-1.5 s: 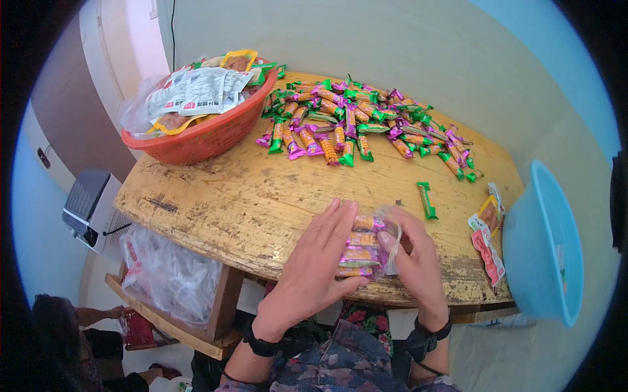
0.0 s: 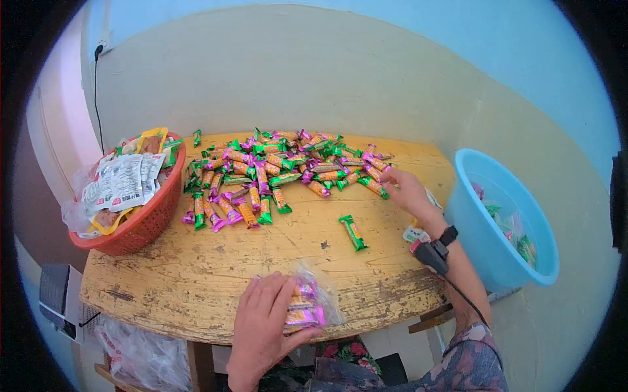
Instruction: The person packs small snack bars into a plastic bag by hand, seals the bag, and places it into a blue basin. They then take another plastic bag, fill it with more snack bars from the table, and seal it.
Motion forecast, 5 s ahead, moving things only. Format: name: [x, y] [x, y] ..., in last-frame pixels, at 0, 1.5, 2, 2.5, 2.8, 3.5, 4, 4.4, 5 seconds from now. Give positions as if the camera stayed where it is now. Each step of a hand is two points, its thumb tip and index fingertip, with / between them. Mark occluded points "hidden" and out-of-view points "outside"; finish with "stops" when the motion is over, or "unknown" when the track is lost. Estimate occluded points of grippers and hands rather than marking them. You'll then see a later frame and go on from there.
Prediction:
clear zip bag of purple snack bars: [306, 302] [323, 311] [294, 301] [274, 305] [294, 298] [312, 289] [299, 300] [292, 300] [299, 300]
purple and orange snack bar: [376, 174] [379, 273] [375, 303] [356, 307] [351, 306] [356, 297] hidden hidden hidden
left hand: [315, 333]/[294, 281] [347, 341]/[321, 277] [329, 314]/[325, 295] [319, 308]/[314, 296] [309, 294]/[304, 284] [327, 300]/[330, 292] [335, 306]/[339, 300] [330, 314]/[334, 302] [278, 310]/[266, 276]
right hand: [382, 184]/[382, 179] [387, 290]/[385, 273] [382, 313]/[378, 298] [380, 311]/[374, 299] [372, 310]/[365, 296] [343, 304]/[340, 285] [327, 287]/[329, 262] [322, 288]/[320, 274] [310, 289]/[312, 274]

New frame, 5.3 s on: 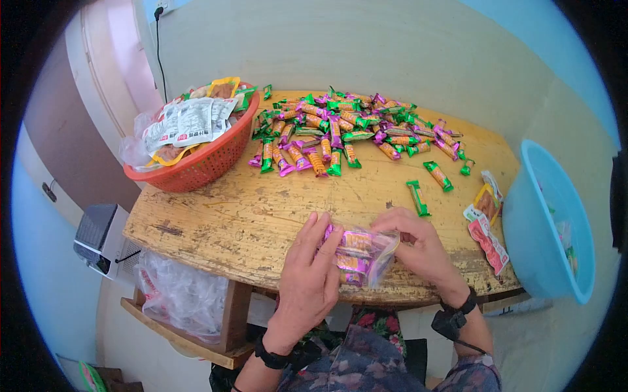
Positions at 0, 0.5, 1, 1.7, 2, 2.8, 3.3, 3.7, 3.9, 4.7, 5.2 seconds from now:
clear zip bag of purple snack bars: [359, 255] [359, 255] [361, 252] [349, 242] [354, 236] [346, 229] [387, 230] [371, 222] [363, 217] [350, 214] [354, 218]
left hand: [330, 257]/[339, 227] [341, 260]/[345, 229] [344, 261]/[340, 231] [358, 271]/[312, 201] [358, 258]/[340, 209] [353, 269]/[323, 222] [358, 293]/[336, 235] [376, 262]/[360, 202] [373, 247]/[359, 205] [370, 238]/[357, 208] [371, 249]/[352, 213]
right hand: [378, 243]/[373, 231] [380, 245]/[374, 237] [377, 238]/[378, 222] [400, 214]/[385, 197] [393, 231]/[394, 194] [382, 244]/[401, 195] [383, 256]/[391, 209] [381, 251]/[371, 195] [381, 236]/[374, 181] [377, 229]/[380, 200] [384, 233]/[379, 207]

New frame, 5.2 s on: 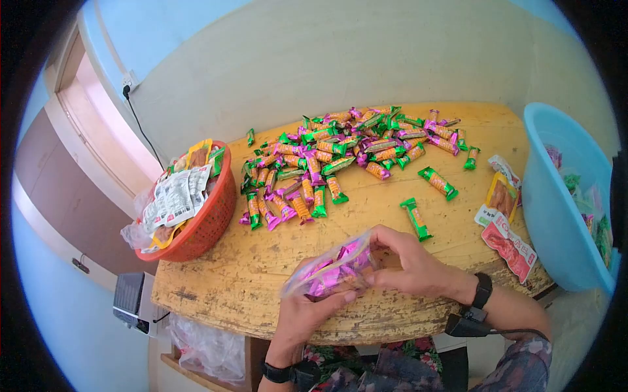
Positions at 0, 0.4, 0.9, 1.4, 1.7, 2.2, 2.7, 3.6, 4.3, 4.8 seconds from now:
clear zip bag of purple snack bars: [334, 269] [343, 273] [342, 271] [346, 268] [347, 267] [350, 268] [350, 273] [352, 264] [360, 270] [358, 263]
left hand: [357, 298]/[336, 260] [363, 294]/[336, 257] [358, 292]/[336, 262] [359, 292]/[327, 244] [354, 292]/[330, 248] [355, 292]/[332, 249] [352, 294]/[337, 262] [352, 285]/[329, 260] [355, 295]/[339, 269] [356, 290]/[340, 268]
right hand: [367, 280]/[360, 251] [369, 284]/[355, 253] [371, 288]/[353, 255] [358, 285]/[347, 254] [364, 282]/[352, 254] [361, 289]/[348, 259] [360, 292]/[350, 264] [363, 285]/[357, 253] [370, 285]/[358, 261] [370, 280]/[358, 250]

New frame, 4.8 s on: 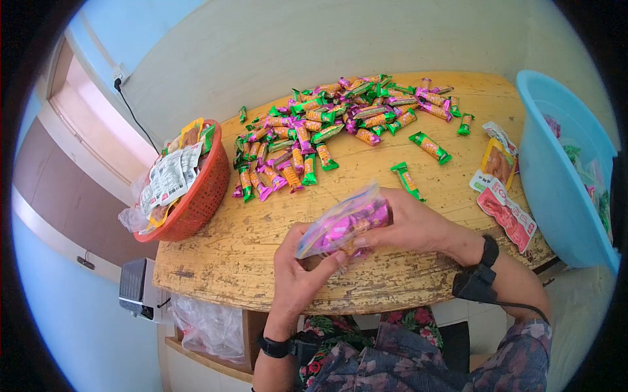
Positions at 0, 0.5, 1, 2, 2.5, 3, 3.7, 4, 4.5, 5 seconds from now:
clear zip bag of purple snack bars: [345, 226] [348, 234] [345, 232] [347, 231] [349, 231] [352, 231] [345, 230] [349, 219] [341, 229] [327, 230]
left hand: [345, 254]/[328, 233] [355, 268]/[335, 237] [360, 263]/[338, 230] [344, 262]/[323, 227] [343, 268]/[329, 236] [325, 256]/[328, 227] [319, 246]/[313, 209] [314, 244]/[307, 219] [348, 258]/[320, 221] [335, 257]/[310, 220]
right hand: [358, 244]/[346, 214] [362, 257]/[349, 224] [355, 252]/[347, 221] [355, 248]/[351, 220] [359, 252]/[347, 223] [363, 249]/[347, 222] [358, 252]/[344, 218] [352, 243]/[344, 208] [345, 252]/[339, 219] [353, 245]/[345, 204]

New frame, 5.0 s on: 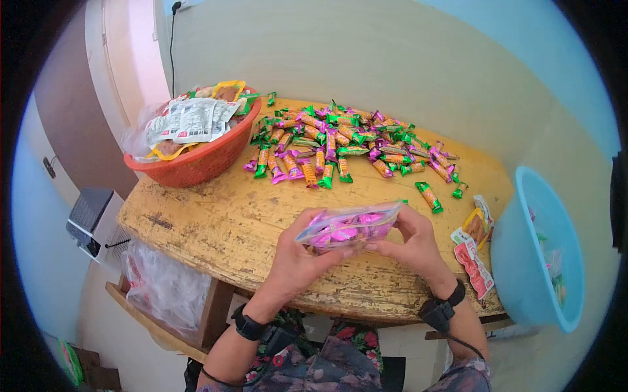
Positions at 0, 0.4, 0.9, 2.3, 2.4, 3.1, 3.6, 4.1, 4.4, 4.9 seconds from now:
clear zip bag of purple snack bars: [348, 228] [350, 228] [334, 234] [359, 227] [361, 231] [373, 212] [381, 197] stops
left hand: [350, 253]/[334, 215] [350, 253]/[334, 215] [346, 252]/[333, 208] [335, 213]/[343, 199] [340, 213]/[347, 203] [358, 185]/[365, 183] [366, 173]/[370, 169] [368, 182]/[371, 176] [384, 209]/[374, 164] [380, 220]/[372, 180]
right hand: [367, 247]/[369, 212] [362, 245]/[368, 202] [333, 272]/[339, 209] [394, 208]/[392, 200] [390, 211]/[388, 202] [404, 193]/[400, 191] [408, 174]/[402, 171] [411, 176]/[405, 173] [415, 178]/[408, 174] [418, 178]/[413, 171]

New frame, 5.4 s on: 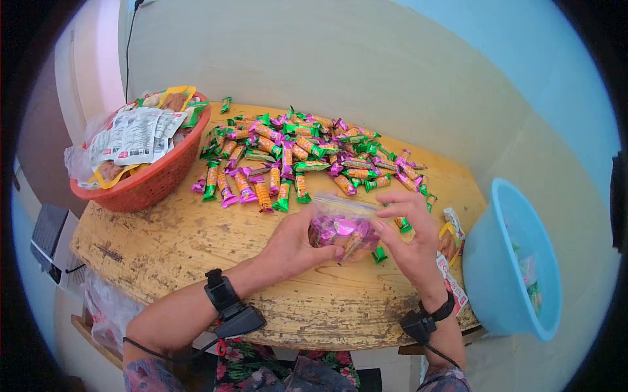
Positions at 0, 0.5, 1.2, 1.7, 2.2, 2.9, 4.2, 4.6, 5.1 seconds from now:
clear zip bag of purple snack bars: [344, 227] [349, 235] [349, 233] [345, 239] [342, 240] [346, 243] [349, 226] [358, 222] [353, 231]
left hand: [341, 255]/[333, 195] [342, 255]/[338, 196] [340, 256]/[335, 197] [340, 260]/[336, 198] [342, 258]/[342, 199] [337, 260]/[340, 203] [341, 249]/[340, 205] [328, 206]/[339, 204] [322, 210]/[332, 208]
right hand: [378, 226]/[382, 210] [390, 219]/[394, 211] [389, 233]/[382, 224] [381, 251]/[373, 240] [372, 250]/[373, 242] [371, 249]/[381, 242] [375, 216]/[373, 211] [385, 218]/[383, 208] [384, 222]/[383, 215]

